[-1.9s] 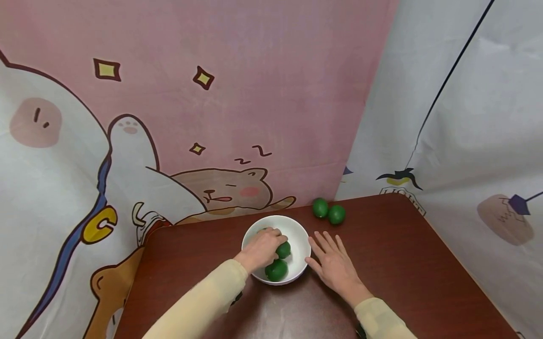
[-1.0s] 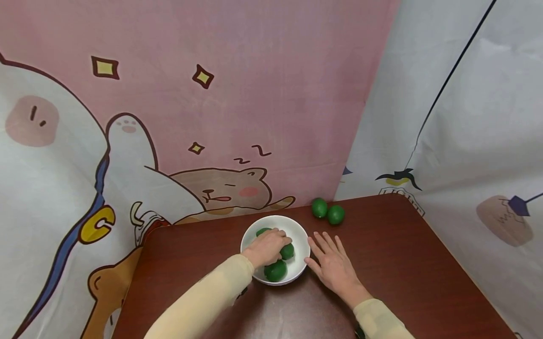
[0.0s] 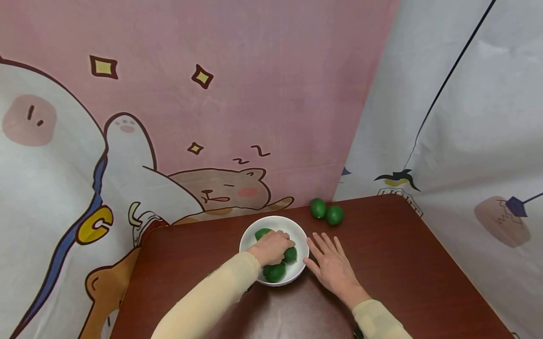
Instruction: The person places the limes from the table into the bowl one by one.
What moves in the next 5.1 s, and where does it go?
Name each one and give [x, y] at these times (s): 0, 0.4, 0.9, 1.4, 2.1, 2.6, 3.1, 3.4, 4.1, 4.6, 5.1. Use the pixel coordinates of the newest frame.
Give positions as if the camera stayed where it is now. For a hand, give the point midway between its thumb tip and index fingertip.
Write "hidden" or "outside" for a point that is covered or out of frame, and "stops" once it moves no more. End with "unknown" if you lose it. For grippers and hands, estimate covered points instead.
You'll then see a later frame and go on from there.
left hand: [295, 253] [293, 251] [286, 249] [278, 244] [266, 240] [259, 239] [253, 241] [250, 243] [248, 249] stops

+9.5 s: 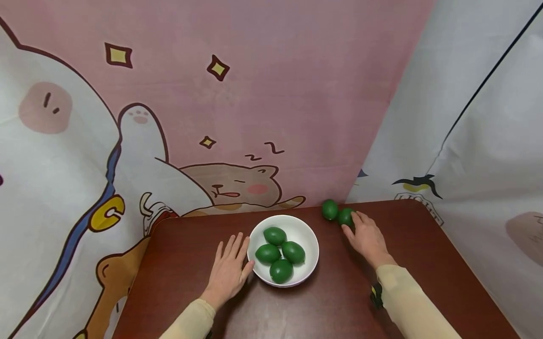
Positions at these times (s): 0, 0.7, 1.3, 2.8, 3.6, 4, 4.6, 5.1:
green lime: [346, 218] [346, 218] [347, 218] [348, 217] [345, 223] [345, 228] [344, 233] [342, 239]
right hand: [356, 219] [356, 216] [355, 214] [356, 217] [352, 223] [352, 228] [351, 233] [349, 239]

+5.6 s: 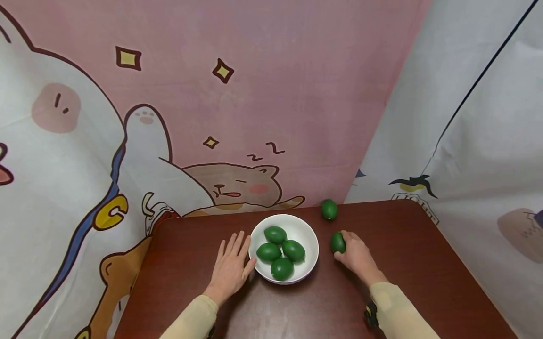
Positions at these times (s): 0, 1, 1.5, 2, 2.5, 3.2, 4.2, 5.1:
green lime: [339, 243] [339, 245] [336, 240] [332, 234] [326, 231] [318, 229] [308, 231] [301, 232]
right hand: [346, 243] [347, 245] [344, 239] [338, 233] [333, 231] [325, 229] [313, 230] [306, 231]

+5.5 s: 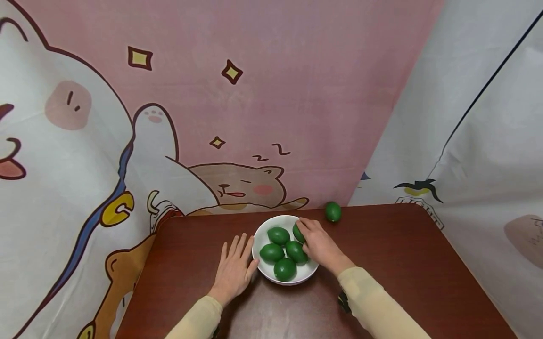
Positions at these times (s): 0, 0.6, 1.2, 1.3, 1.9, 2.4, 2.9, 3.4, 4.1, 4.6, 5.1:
right hand: [307, 232] [307, 233] [310, 232] [312, 231] [319, 226] [327, 222] [335, 218] [340, 214] stops

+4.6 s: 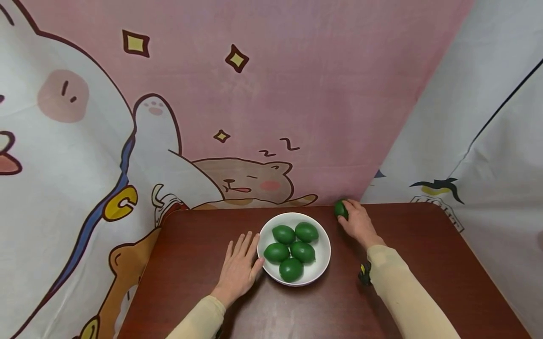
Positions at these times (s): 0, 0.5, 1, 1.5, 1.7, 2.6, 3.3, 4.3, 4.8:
green lime: [342, 210] [341, 210] [341, 210] [342, 215] [342, 216] [344, 226] [343, 235] [345, 246] [346, 244]
right hand: [349, 209] [348, 210] [347, 212] [348, 214] [349, 215] [350, 227] [350, 235] [352, 245] [353, 243]

